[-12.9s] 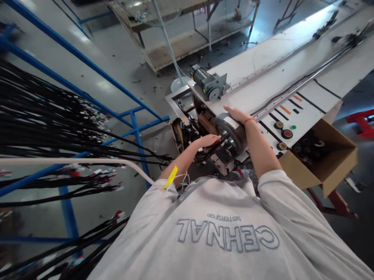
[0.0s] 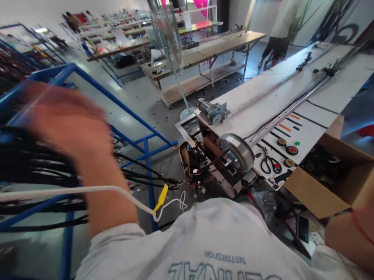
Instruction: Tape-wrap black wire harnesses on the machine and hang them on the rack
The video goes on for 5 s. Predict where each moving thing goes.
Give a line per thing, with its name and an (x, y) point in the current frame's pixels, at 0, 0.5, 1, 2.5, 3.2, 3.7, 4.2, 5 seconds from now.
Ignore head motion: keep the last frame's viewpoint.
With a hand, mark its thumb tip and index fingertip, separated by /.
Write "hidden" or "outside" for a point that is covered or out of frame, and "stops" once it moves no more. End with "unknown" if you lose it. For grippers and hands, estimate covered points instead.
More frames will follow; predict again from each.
black wire harness with connectors: (263, 126) (261, 127) (264, 121) (199, 189) (221, 159) (170, 180) (81, 171) outside

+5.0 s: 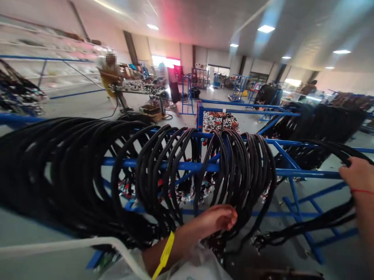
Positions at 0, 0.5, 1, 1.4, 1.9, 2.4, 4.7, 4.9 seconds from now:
black wire harness with connectors: (348, 158) (360, 180) stops
black wire harness with connectors: (270, 167) (289, 226) outside hidden outside hidden hidden hidden
left hand: (232, 214)/(234, 219) (298, 215)/(296, 211) outside unknown
right hand: (341, 164)/(341, 158) outside unknown

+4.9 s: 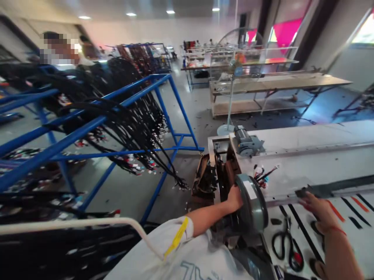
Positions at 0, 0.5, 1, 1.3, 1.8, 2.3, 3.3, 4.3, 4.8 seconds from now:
black wire harness with connectors: (235, 202) (236, 202) (236, 203) (217, 205) (208, 210) (226, 203) (219, 206) (210, 203) (215, 203)
long dark metal sliding guide: hidden (286, 195) (301, 191) stops

